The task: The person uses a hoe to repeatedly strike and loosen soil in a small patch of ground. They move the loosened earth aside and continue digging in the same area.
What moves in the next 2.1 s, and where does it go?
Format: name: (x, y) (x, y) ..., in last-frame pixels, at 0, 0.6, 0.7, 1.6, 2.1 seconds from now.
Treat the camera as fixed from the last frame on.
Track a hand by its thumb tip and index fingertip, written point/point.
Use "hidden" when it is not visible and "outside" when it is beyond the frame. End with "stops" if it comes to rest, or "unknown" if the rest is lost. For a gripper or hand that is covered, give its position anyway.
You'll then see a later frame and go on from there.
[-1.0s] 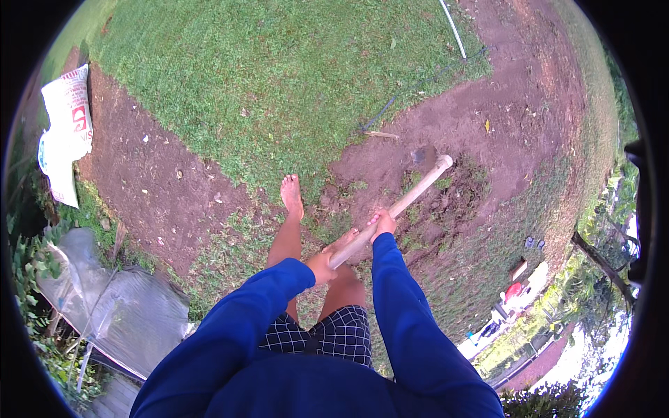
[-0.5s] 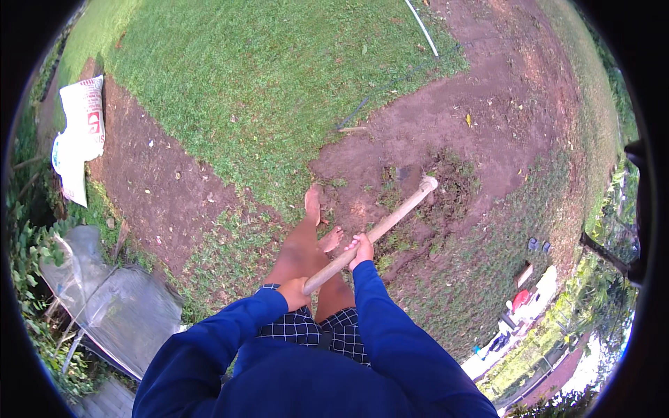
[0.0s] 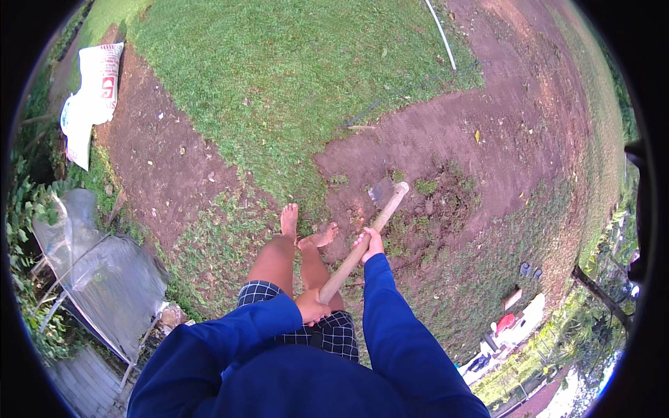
wooden-handled hoe: (368, 239) (315, 184) (313, 171) (315, 187) (316, 166)
left hand: (329, 310)/(324, 306) (323, 284)/(316, 285) (321, 277)/(315, 276) (348, 263)/(345, 263) (336, 263)/(333, 262)
right hand: (361, 229)/(363, 233) (306, 195)/(309, 196) (304, 186)/(308, 185) (315, 197)/(317, 197) (311, 181)/(315, 179)

